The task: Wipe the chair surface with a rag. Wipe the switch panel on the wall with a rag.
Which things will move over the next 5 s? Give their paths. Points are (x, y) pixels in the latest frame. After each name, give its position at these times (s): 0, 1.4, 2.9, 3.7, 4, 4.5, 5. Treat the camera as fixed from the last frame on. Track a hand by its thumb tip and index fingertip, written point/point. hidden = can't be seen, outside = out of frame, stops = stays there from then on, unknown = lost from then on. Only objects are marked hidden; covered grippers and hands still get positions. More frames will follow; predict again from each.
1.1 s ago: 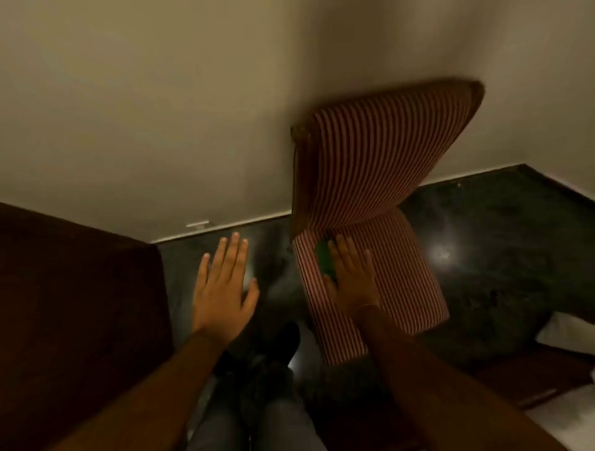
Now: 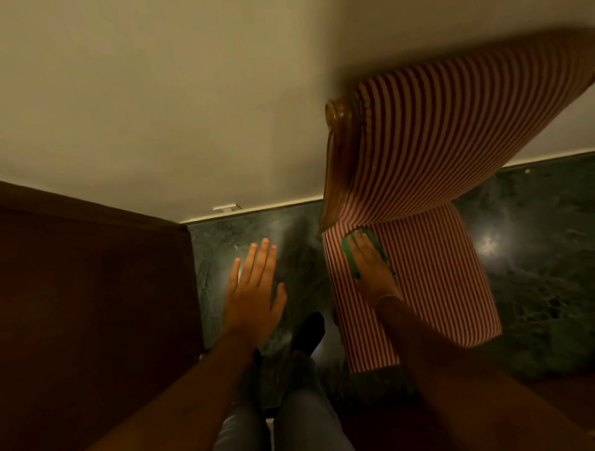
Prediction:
green cleaning rag: (364, 253) hidden hidden outside hidden hidden hidden

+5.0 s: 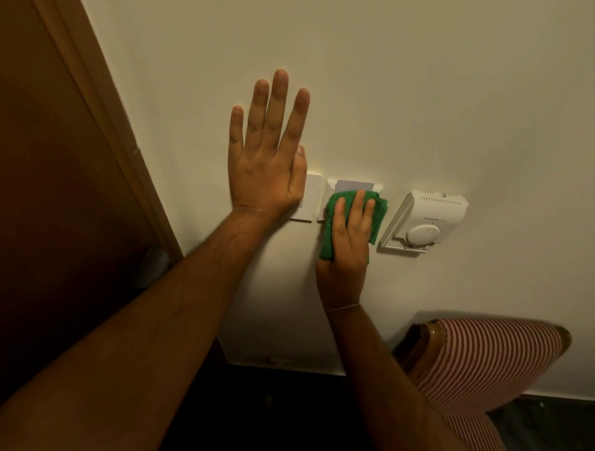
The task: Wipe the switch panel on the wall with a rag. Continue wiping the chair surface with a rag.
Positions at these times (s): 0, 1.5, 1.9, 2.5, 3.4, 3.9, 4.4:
green cleaning rag: (351, 224) (333, 228) (364, 228) (362, 245) (471, 432) outside (425, 436)
left hand: (293, 146)/(290, 88) (293, 148)/(292, 91) (295, 148)/(293, 92) (296, 145)/(286, 82) (414, 418)/(400, 371) (390, 449)/(378, 410) outside/(368, 414)
right hand: (336, 234)/(351, 204) (317, 238)/(331, 203) (348, 237)/(368, 209) (347, 259)/(360, 225) (463, 449)/(454, 407) outside/(420, 430) outside/(408, 417)

